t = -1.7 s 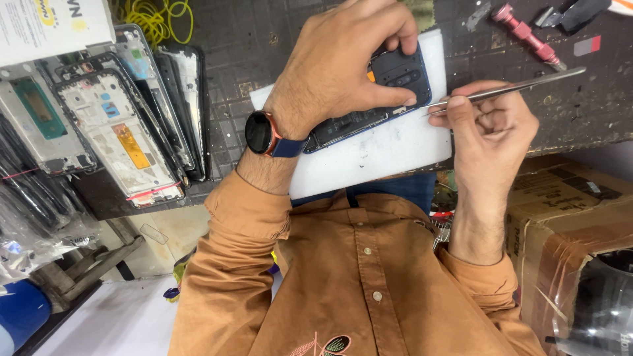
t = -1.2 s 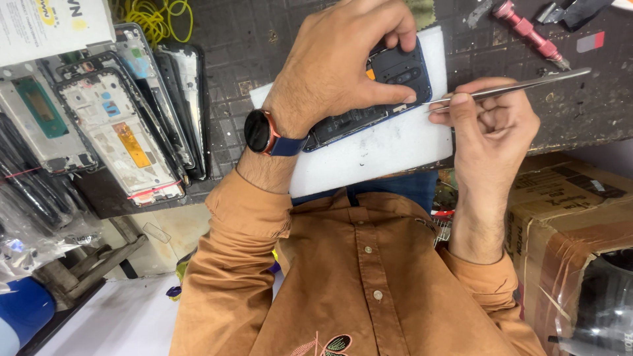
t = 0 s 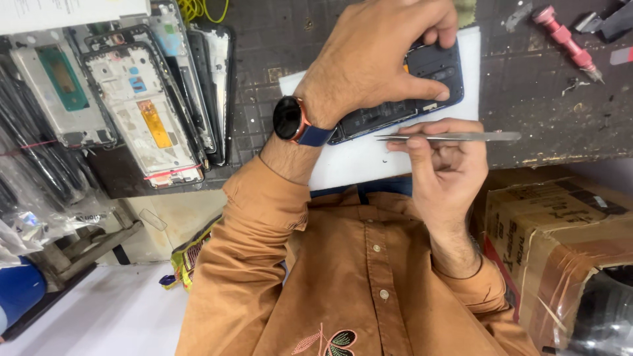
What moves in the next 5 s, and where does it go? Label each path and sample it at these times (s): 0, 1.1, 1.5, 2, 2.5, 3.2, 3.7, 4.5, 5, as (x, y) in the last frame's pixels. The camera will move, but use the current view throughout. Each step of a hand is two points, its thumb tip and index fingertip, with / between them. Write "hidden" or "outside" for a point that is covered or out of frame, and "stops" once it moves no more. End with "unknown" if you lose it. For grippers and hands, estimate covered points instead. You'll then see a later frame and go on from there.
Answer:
metal tweezers: (450, 136) (420, 139) (416, 144) (409, 153) (430, 165) (410, 165) (437, 158) (355, 160) (345, 158)
right hand: (415, 134)/(432, 125) (388, 136)/(403, 131) (381, 140)/(398, 139) (371, 145)/(389, 147) (384, 152)/(395, 143) (374, 148)/(390, 153) (384, 145)/(392, 145) (358, 145)/(347, 134) (350, 147)/(346, 140)

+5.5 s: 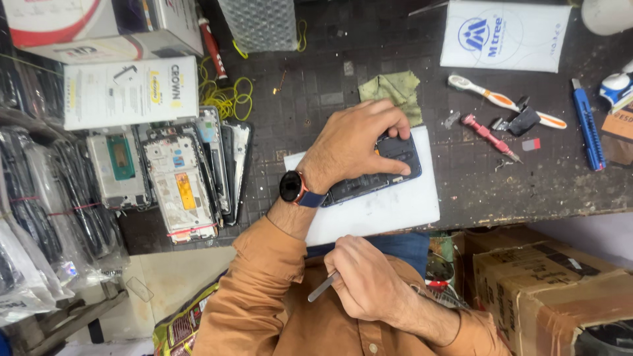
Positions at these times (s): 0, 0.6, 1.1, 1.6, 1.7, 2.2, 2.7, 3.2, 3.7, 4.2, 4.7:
metal tweezers: (334, 277) (558, 289) (488, 197) (473, 184) (473, 186) (470, 183) (451, 214) (436, 212) (435, 191) (431, 192) (459, 142)
right hand: (333, 274)/(335, 266) (560, 303)/(517, 303) (465, 196)/(458, 192) (454, 179)/(452, 176) (453, 179)/(451, 177) (448, 178)/(444, 177) (438, 194)/(445, 194) (424, 186)/(430, 189) (421, 167)/(428, 171) (418, 166)/(426, 171) (435, 134)/(434, 136)

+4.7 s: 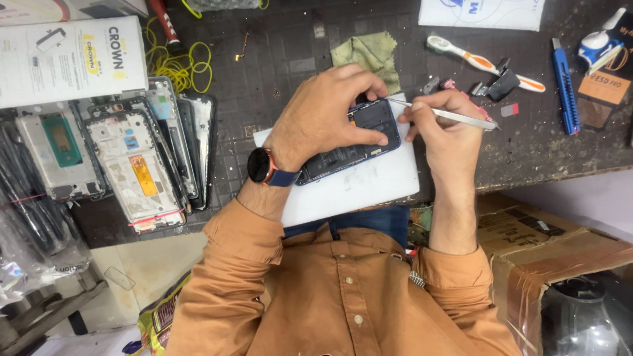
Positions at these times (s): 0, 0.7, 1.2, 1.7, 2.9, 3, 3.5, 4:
metal tweezers: (442, 114) (441, 108) (435, 91) (438, 92) (439, 95) (444, 94) (445, 118) (439, 116)
opened dark blue smartphone: (345, 142) (339, 149) (337, 147) (338, 144) (342, 151) (343, 151) (345, 158) (343, 160)
left hand: (383, 141)/(379, 93) (332, 194)/(298, 130) (365, 171)/(348, 124) (364, 170)/(348, 123) (365, 172)/(345, 122) (365, 175)/(347, 124) (365, 184)/(357, 135) (364, 185)/(356, 136)
right hand: (418, 105)/(417, 107) (412, 103)/(418, 97) (411, 94)/(414, 88) (411, 92)/(416, 88) (416, 94)/(404, 88) (419, 97)/(416, 88) (422, 116)/(424, 114) (413, 117)/(415, 114)

